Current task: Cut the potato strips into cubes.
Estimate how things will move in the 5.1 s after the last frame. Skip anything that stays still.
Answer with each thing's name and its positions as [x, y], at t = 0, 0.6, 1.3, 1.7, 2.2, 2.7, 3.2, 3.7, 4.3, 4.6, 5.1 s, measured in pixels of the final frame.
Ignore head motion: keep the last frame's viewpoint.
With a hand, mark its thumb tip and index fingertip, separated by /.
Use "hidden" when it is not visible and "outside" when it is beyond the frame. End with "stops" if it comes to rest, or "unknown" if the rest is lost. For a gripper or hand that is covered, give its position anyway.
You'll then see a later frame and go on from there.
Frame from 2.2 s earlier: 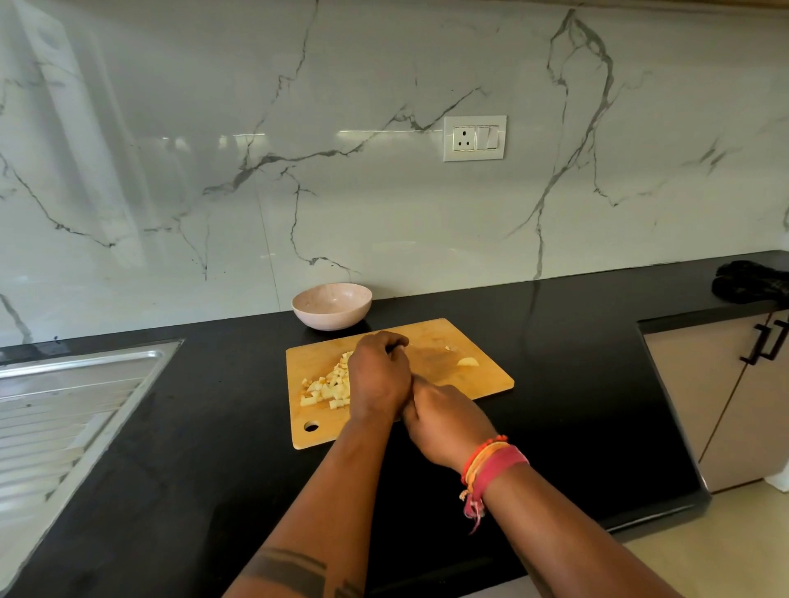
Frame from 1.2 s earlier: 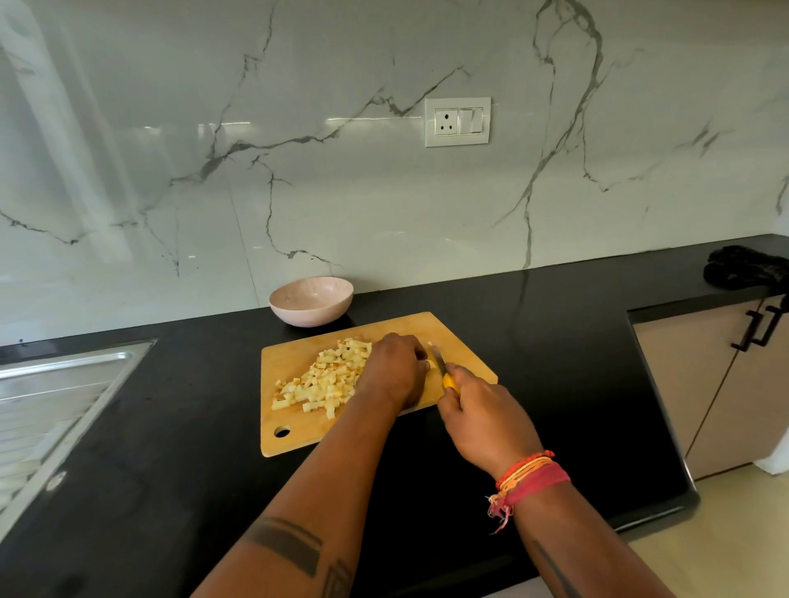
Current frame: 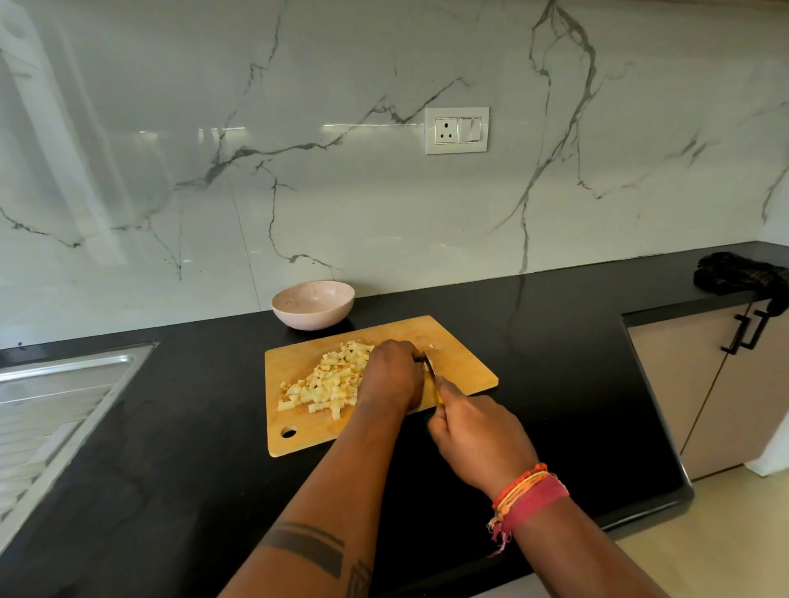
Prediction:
yellow-handled knife: [435, 386] [442, 392] [442, 391] [430, 386] [445, 380] [405, 375] [428, 352] [455, 350] [449, 340] [474, 339] [467, 332]
left hand: [412, 357]/[417, 351] [411, 357]/[412, 355] [405, 357]/[408, 355] [407, 355]/[405, 354] [400, 342]/[409, 337] [365, 346]/[378, 337] [368, 350]/[381, 341] [411, 353]/[425, 341] [408, 354]/[421, 342] [444, 351]/[456, 338] [424, 351]/[430, 344]
right hand: [436, 404]/[432, 367] [445, 412]/[439, 373] [445, 410]/[436, 372] [431, 401]/[420, 378] [446, 398]/[440, 363] [405, 383]/[402, 364] [431, 366]/[431, 346] [473, 364]/[465, 369] [468, 349]/[461, 350] [497, 347]/[488, 352] [440, 354]/[435, 349]

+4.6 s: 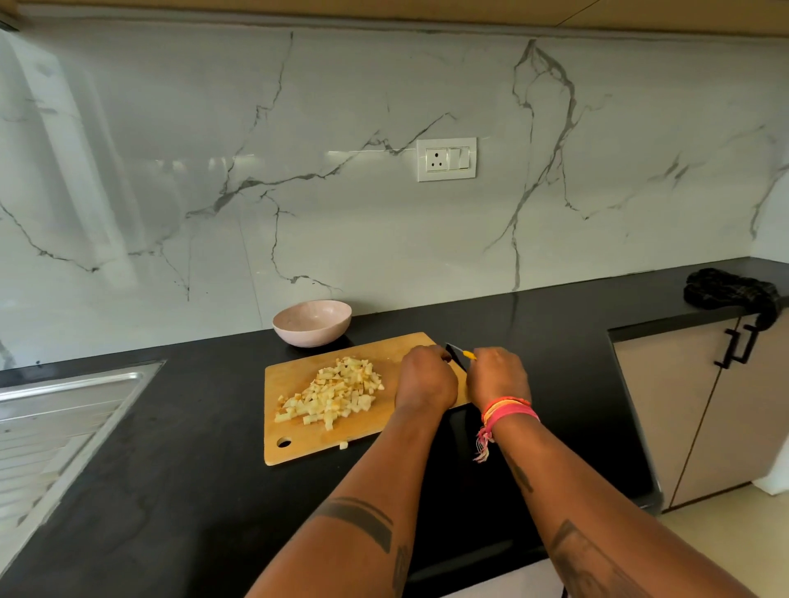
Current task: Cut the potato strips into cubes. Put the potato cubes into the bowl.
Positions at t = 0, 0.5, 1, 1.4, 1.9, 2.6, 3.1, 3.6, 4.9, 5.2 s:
diced potato cubes: [333, 392] [333, 392] [326, 367] [329, 316] [318, 327] [322, 296] [296, 261] [304, 290] [331, 366] [333, 369]
left hand: [433, 364]/[445, 352] [412, 364]/[419, 358] [345, 366]/[332, 356] [340, 352]/[331, 357] [313, 339]/[329, 344] [306, 330]/[320, 336] [290, 275]/[304, 285] [287, 300]/[299, 312] [334, 401]/[304, 371] [329, 411]/[311, 371]
right hand: [485, 361]/[477, 366] [428, 368]/[425, 363] [341, 402]/[342, 350] [325, 390]/[330, 355] [335, 359]/[333, 354] [334, 300]/[335, 313] [304, 280]/[310, 297] [317, 317]/[328, 324] [343, 412]/[355, 365] [348, 403]/[344, 366]

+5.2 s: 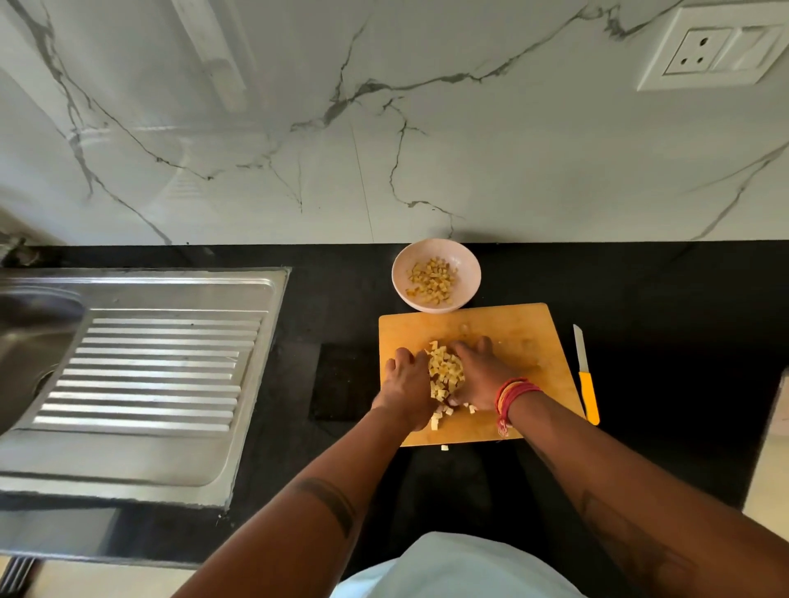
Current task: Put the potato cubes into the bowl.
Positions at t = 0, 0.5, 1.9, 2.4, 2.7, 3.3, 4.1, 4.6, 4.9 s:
diced potato cubes: [444, 371] [444, 360] [440, 279] [446, 385] [443, 378] stops
left hand: [434, 411]/[422, 353] [440, 379]/[433, 346] [429, 274]/[436, 261] [435, 328]/[454, 310] [412, 361]/[424, 342] [408, 382]/[420, 373] [389, 386]/[389, 370] [380, 381]/[378, 372] [401, 398]/[396, 373]
right hand: [452, 403]/[453, 346] [443, 381]/[447, 346] [451, 278]/[446, 271] [461, 336]/[448, 336] [465, 363]/[448, 339] [438, 430]/[434, 417] [472, 392]/[481, 372] [452, 413]/[476, 374] [442, 412]/[467, 366]

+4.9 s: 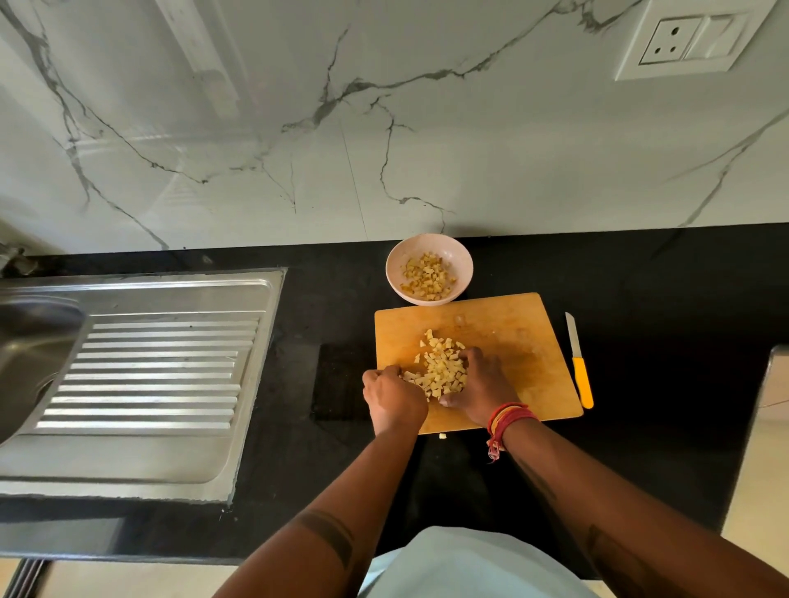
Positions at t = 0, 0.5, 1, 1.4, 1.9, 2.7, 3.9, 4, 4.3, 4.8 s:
diced potato cubes: [439, 367] [438, 370] [437, 370] [437, 358] [446, 366] [442, 367] [443, 368] [444, 366] [445, 364] [453, 354]
left hand: [399, 389]/[393, 366] [393, 393]/[386, 374] [391, 384]/[383, 365] [402, 381]/[408, 366] [395, 378]/[393, 358] [413, 352]/[417, 336] [443, 394]/[430, 340] [441, 391]/[429, 342] [436, 380]/[431, 344] [442, 367]/[441, 341]
right hand: [440, 401]/[463, 356] [442, 410]/[461, 354] [446, 400]/[454, 360] [424, 400]/[417, 384] [477, 366]/[483, 344] [461, 350]/[452, 336] [456, 395]/[443, 339] [452, 392]/[443, 338] [448, 389]/[444, 342] [449, 370]/[448, 339]

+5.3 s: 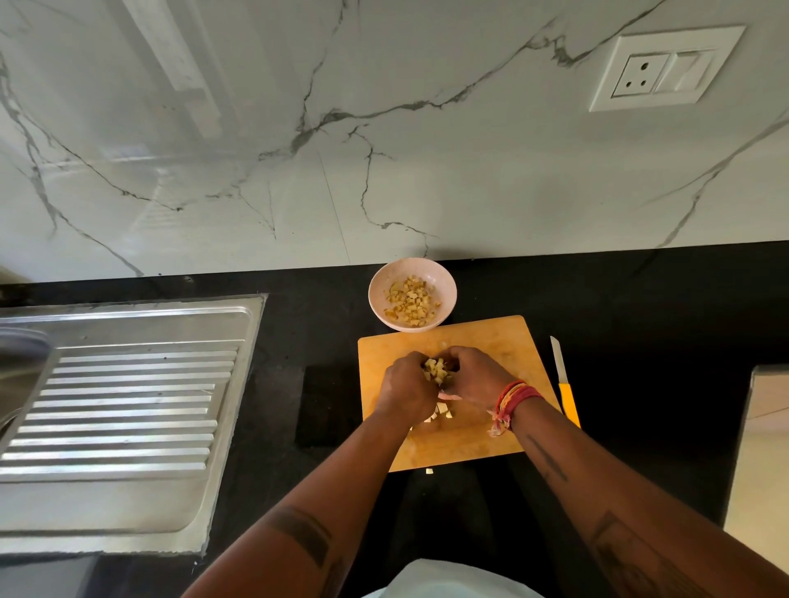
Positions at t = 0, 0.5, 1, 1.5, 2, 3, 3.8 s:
diced potato cubes: [436, 370] [430, 327] [420, 295] [425, 395] [427, 395] [426, 392] [428, 382]
left hand: [432, 381]/[430, 363] [425, 337]/[422, 320] [410, 296]/[410, 279] [417, 316]/[419, 302] [410, 394]/[409, 373] [421, 408]/[414, 374] [420, 395]/[422, 374]
right hand: [434, 388]/[434, 363] [430, 342]/[432, 320] [435, 296]/[430, 290] [446, 323]/[441, 317] [444, 373]/[438, 366] [431, 417]/[425, 373] [426, 401]/[428, 372]

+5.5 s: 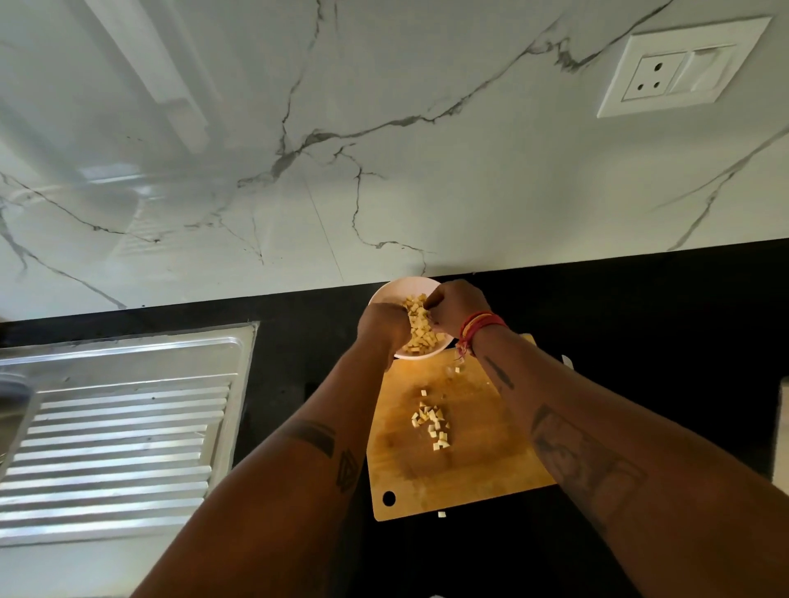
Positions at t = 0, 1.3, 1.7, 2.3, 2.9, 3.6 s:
diced potato cubes: [419, 323] [431, 423] [429, 420] [430, 412] [428, 381] [419, 325]
left hand: [404, 322]/[405, 313] [435, 454]/[413, 397] [420, 429]/[418, 406] [413, 407]/[419, 406] [423, 377]/[423, 377] [407, 311]/[400, 308]
right hand: [433, 318]/[427, 313] [434, 447]/[426, 393] [433, 428]/[422, 399] [423, 421]/[421, 408] [433, 386]/[432, 377] [429, 313]/[421, 309]

